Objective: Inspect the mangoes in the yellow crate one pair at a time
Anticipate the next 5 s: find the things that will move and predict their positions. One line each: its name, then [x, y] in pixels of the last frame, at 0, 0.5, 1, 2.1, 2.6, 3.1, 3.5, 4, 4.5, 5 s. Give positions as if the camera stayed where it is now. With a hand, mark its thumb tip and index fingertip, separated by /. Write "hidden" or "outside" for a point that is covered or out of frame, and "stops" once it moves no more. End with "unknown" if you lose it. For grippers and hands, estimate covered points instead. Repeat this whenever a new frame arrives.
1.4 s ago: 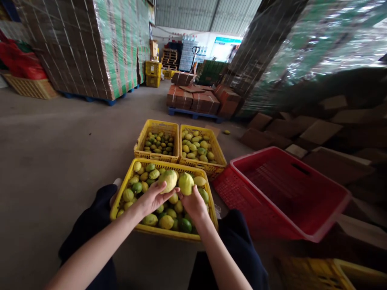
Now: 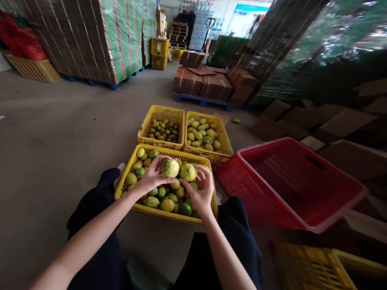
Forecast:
yellow-green mango: [170, 168] [169, 167] [161, 180] [163, 172] [162, 173] [162, 177] [161, 173] [151, 165] [147, 163] [154, 192]
yellow-green mango: [188, 172] [188, 173] [187, 189] [183, 178] [183, 179] [184, 182] [182, 177] [171, 195] hidden hidden
left hand: [176, 182]/[170, 161] [164, 160]/[170, 161] [166, 160]/[169, 177] [159, 162]/[166, 158] [160, 163]/[167, 160] [163, 159]/[165, 166] [160, 163]/[166, 156] [150, 156]/[152, 150] [144, 155]/[147, 149] [151, 181]/[158, 177]
right hand: [181, 180]/[194, 168] [193, 169]/[187, 167] [190, 172]/[183, 183] [188, 172]/[182, 165] [189, 168]/[184, 166] [191, 165]/[182, 171] [187, 168]/[181, 165] [171, 182]/[172, 183] [175, 155]/[177, 152] [183, 174]/[182, 172]

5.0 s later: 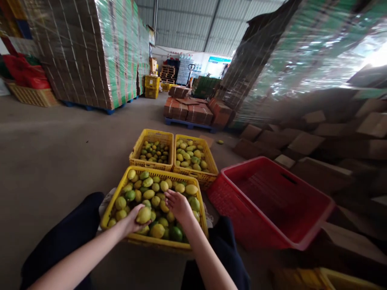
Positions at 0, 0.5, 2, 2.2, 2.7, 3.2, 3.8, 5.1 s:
yellow-green mango: [143, 215] [165, 205] hidden hidden hidden hidden hidden hidden
oblong yellow mango: hidden hidden hidden hidden hidden [187, 197] [190, 197] [172, 186]
dark green mango: [177, 234] [177, 234] [177, 234] [177, 234] [177, 234] [177, 234] [170, 218] [159, 184]
left hand: [141, 203]/[148, 199] [169, 180]/[175, 183] [136, 214]/[136, 218] [134, 212]/[135, 217] unknown
right hand: [171, 193]/[170, 191] [194, 199]/[196, 197] [176, 195]/[178, 192] [178, 196]/[180, 191] [171, 198]/[173, 195] [193, 188]/[190, 189] [195, 190]/[194, 190] [174, 186]/[173, 182]

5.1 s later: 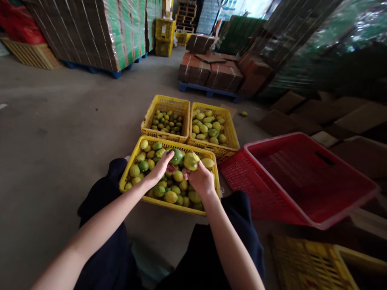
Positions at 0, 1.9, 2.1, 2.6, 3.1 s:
oblong yellow mango: [192, 161] [189, 172] [190, 172] [186, 161] [194, 162]
dark green mango: [176, 157] [174, 168] [177, 164] [174, 154] [177, 162]
left hand: [175, 150]/[175, 155] [175, 153]/[174, 170] [178, 153]/[175, 167] [171, 147]/[173, 152] [185, 176]/[182, 156]
right hand: [195, 161]/[193, 157] [192, 162]/[191, 165] [193, 159]/[189, 166] [188, 159]/[185, 157] [184, 169]/[199, 156]

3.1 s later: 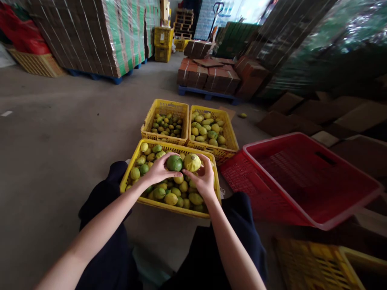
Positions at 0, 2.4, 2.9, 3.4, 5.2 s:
left hand: [184, 177]/[180, 158] [163, 192]/[161, 195] [144, 188]/[143, 186] [146, 188]/[145, 182] [134, 148]/[142, 145]

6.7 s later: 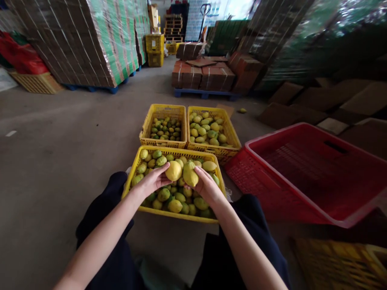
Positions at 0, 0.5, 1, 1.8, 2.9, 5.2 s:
round bright yellow mango: [174, 171] [169, 159] [166, 178] [168, 183] [177, 174] hidden
pale green mango: [190, 174] [189, 173] [188, 183] hidden [162, 171] hidden
left hand: [171, 165]/[173, 167] [162, 153]/[170, 151] [167, 159]/[172, 166] [169, 167]/[170, 168] [155, 155]/[163, 162] unknown
right hand: [193, 168]/[190, 171] [193, 166]/[188, 167] [188, 164]/[184, 178] [160, 189]/[165, 171] [170, 178]/[180, 169] unknown

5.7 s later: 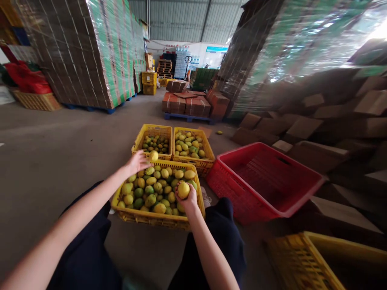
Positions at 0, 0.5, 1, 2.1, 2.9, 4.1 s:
round bright yellow mango: [183, 190] [167, 208] [190, 149] hidden hidden hidden
golden yellow mango: hidden [123, 199] [123, 199] [123, 199] [143, 206] [143, 200]
left hand: [139, 151]/[144, 153] [135, 204]/[137, 208] [136, 205]/[135, 208] [135, 205]/[134, 209] [141, 204]/[148, 202] [146, 194]/[155, 210]
right hand: [185, 181]/[182, 183] [166, 198]/[167, 201] [193, 161]/[190, 163] [185, 207]/[183, 194] [168, 186]/[170, 184] [187, 178]/[185, 173]

